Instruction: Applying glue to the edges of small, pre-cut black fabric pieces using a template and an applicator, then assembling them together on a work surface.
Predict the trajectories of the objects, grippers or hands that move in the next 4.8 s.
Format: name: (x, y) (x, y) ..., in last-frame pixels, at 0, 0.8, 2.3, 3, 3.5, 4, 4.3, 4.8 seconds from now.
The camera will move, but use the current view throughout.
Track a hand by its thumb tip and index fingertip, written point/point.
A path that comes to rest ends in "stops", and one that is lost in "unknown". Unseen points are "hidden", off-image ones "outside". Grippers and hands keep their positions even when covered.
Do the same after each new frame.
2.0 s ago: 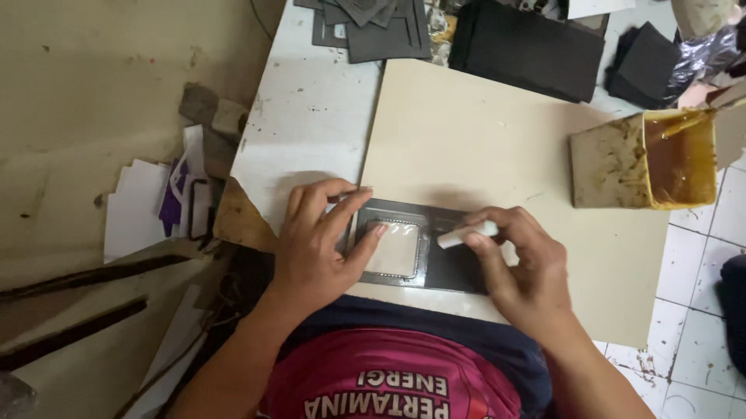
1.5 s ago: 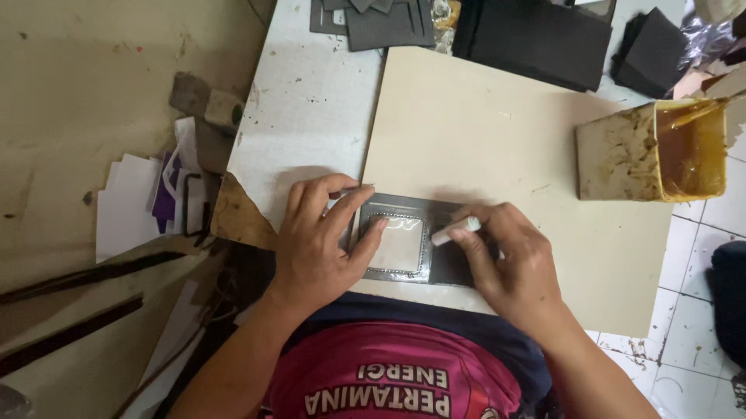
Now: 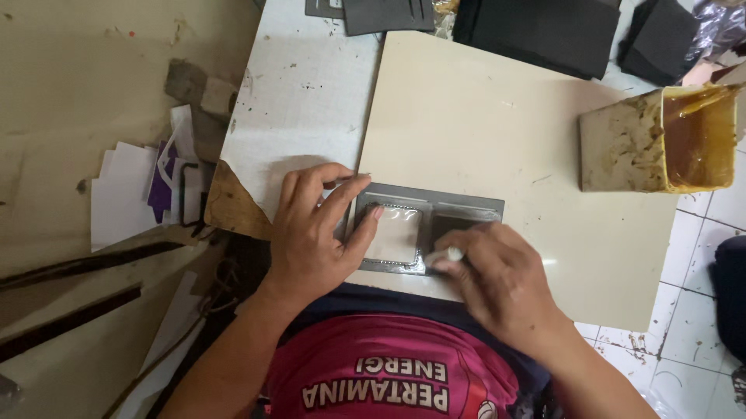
white glue applicator stick: (443, 257) (527, 248) (601, 209) (589, 207) stops
black rectangular fabric piece: hidden hidden (566, 22) (534, 17) (593, 274) (533, 331) (535, 326) (476, 345)
left hand: (378, 212)/(367, 185) (377, 213)/(370, 186) (606, 59)/(618, 36) (538, 56)/(551, 41) (576, 245)/(585, 232) (489, 325)/(481, 314) (472, 326)/(472, 324) (485, 325)/(478, 321)
right hand: (444, 272)/(438, 262) (535, 260)/(536, 246) (604, 249)/(597, 231) (597, 250)/(595, 245) (659, 310)/(651, 276) (532, 316)/(557, 357) (537, 314)/(578, 364) (572, 409)/(537, 363)

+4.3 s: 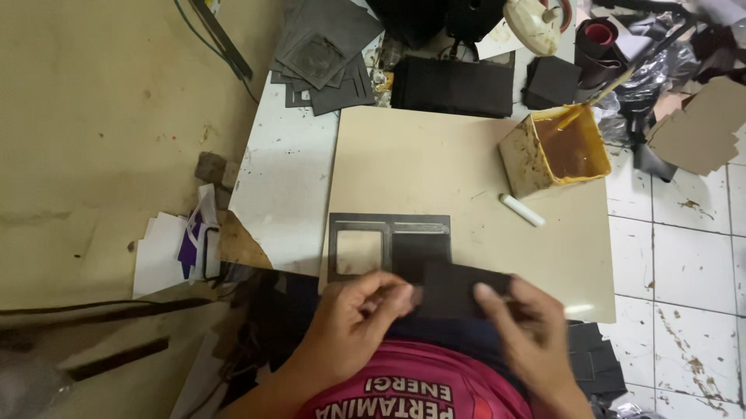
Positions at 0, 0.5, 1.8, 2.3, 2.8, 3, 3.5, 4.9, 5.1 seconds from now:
black rectangular fabric piece: (459, 292) (417, 315) (422, 256) (422, 256) (422, 252) (422, 253) (421, 252) (424, 267) (426, 259)
left hand: (409, 298)/(417, 304) (429, 304)/(428, 306) (409, 253)/(386, 272) (407, 255)/(387, 274) (408, 255)/(386, 271) (408, 256)/(386, 272) (403, 268)/(389, 271) (411, 277)/(404, 241) (417, 272)/(405, 237)
right hand: (480, 297)/(518, 333) (492, 352)/(468, 325) (446, 236)/(454, 240) (445, 238)/(453, 241) (449, 233)/(473, 211) (448, 233)/(473, 209) (448, 233)/(474, 208) (462, 229)/(491, 197) (461, 227)/(489, 193)

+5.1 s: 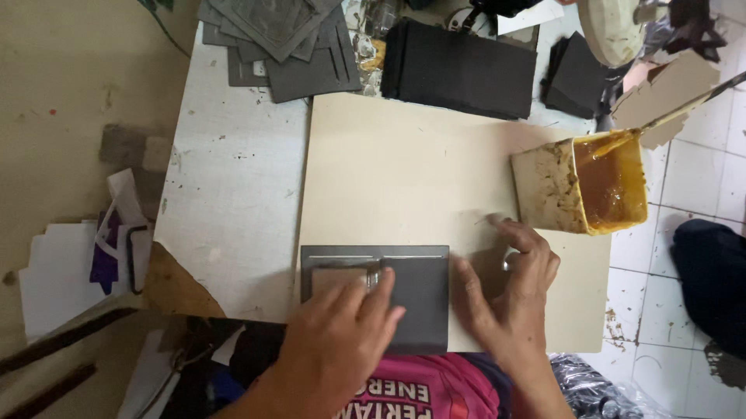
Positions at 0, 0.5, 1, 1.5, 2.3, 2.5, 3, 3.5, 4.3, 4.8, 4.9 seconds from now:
white glue applicator stick: (529, 240) (529, 240) (529, 240) (529, 240) (529, 240) (529, 240) (529, 240) (524, 239) (657, 182) (626, 173) (622, 172)
gray template panel with window: (372, 276) (372, 276) (372, 276) (372, 276) (372, 276) (372, 276) (372, 276) (364, 286) (366, 222) (368, 227) (368, 228)
black rectangular fabric piece: (416, 306) (420, 305) (418, 310) (414, 330) (414, 330) (414, 330) (414, 330) (427, 329) (336, 303) stops
left hand: (404, 319)/(392, 278) (417, 323)/(408, 269) (405, 316)/(409, 288) (454, 363)/(450, 269) (329, 310)/(340, 270) (329, 312)/(332, 271) (335, 311)/(308, 247) (341, 329)/(337, 276) (382, 196)/(379, 148) (370, 209)/(368, 152) (370, 211)/(370, 151)
right hand: (460, 270)/(498, 232) (449, 267)/(489, 227) (430, 270)/(462, 220) (455, 260)/(469, 217) (364, 307)/(385, 261) (366, 373)/(372, 294) (530, 326)/(449, 227) (531, 264)/(542, 269) (671, 200)/(683, 167) (639, 182)/(630, 160) (644, 183)/(631, 160)

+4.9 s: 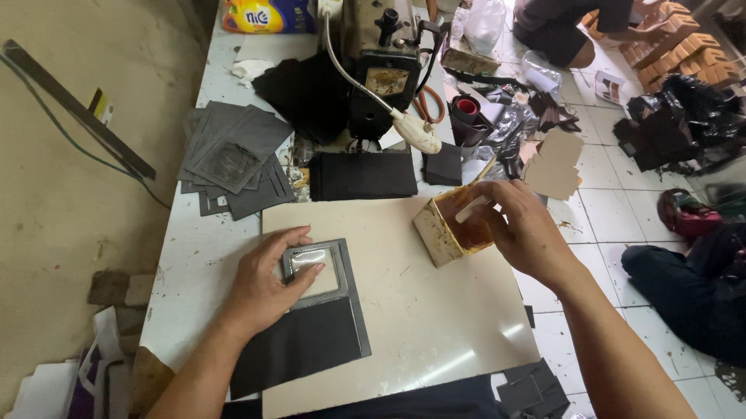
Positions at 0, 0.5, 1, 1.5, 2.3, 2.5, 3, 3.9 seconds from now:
white glue applicator stick: (472, 209) (478, 213) (494, 223) (441, 249) (371, 282) (366, 280) (364, 292) (360, 287)
right hand: (483, 213)/(469, 201) (480, 217)/(469, 201) (500, 223)/(487, 213) unknown

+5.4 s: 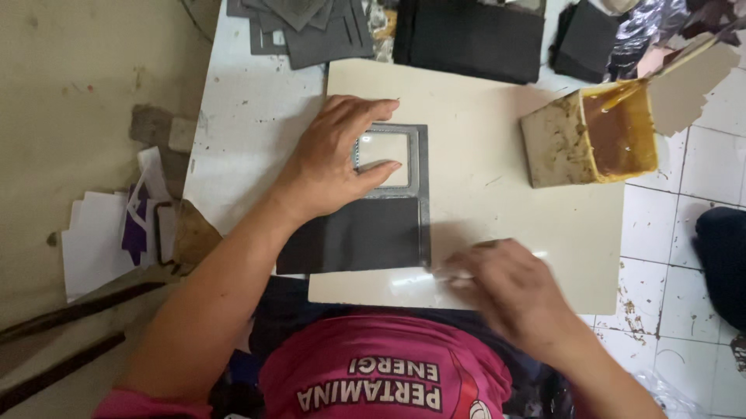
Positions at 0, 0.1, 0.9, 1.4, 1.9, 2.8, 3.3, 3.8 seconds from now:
white glue applicator stick: (455, 276) (518, 266) (631, 126) (655, 138) outside (468, 216) (466, 266) (461, 239)
gray template panel with window: (389, 197) (388, 197) (382, 229) (373, 235) (375, 243) stops
black rectangular fabric piece: (352, 235) (348, 236) (416, 269) stops
left hand: (395, 174)/(396, 113) (393, 171)/(396, 106) (347, 251)/(315, 198) (328, 245)/(281, 183) (351, 271)/(333, 204) stops
right hand: (465, 286)/(454, 275) (532, 271)/(515, 264) (667, 131)/(636, 129) (684, 135)/(668, 129) outside (477, 217)/(470, 204) (475, 276)/(467, 256) (486, 242)/(483, 228)

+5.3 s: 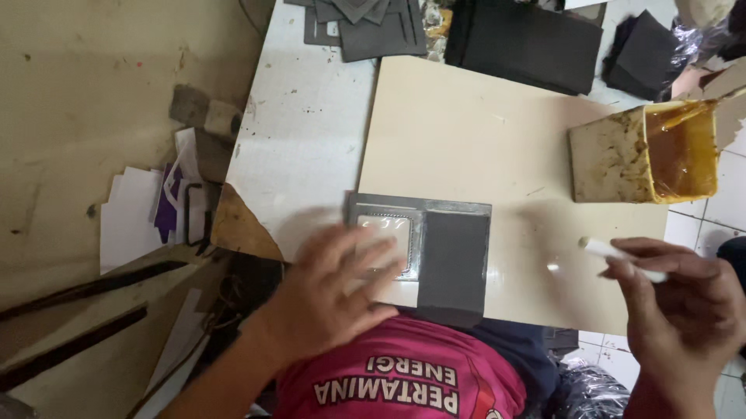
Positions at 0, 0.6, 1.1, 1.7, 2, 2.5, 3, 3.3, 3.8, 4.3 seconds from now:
white glue applicator stick: (621, 258) (582, 234) (575, 229) stops
black rectangular fabric piece: (452, 268) (454, 287) (446, 262) (456, 270) (451, 262) (447, 258) stops
left hand: (399, 312)/(402, 266) (446, 320)/(459, 308) (422, 246)/(416, 212) (448, 272)/(424, 278) (441, 252)/(416, 270) (433, 243)/(407, 263) (430, 243)/(406, 261) (430, 244)/(407, 262) (432, 242)/(407, 258) (430, 254)/(418, 230)
right hand: (615, 272)/(639, 277) (600, 268)/(608, 258) (496, 275)/(512, 251) (492, 272)/(523, 249) (494, 256)/(520, 231) (483, 242)/(512, 226) (478, 244)/(515, 225) (483, 242)/(520, 217) (458, 221)/(516, 159) (441, 218)/(483, 151)

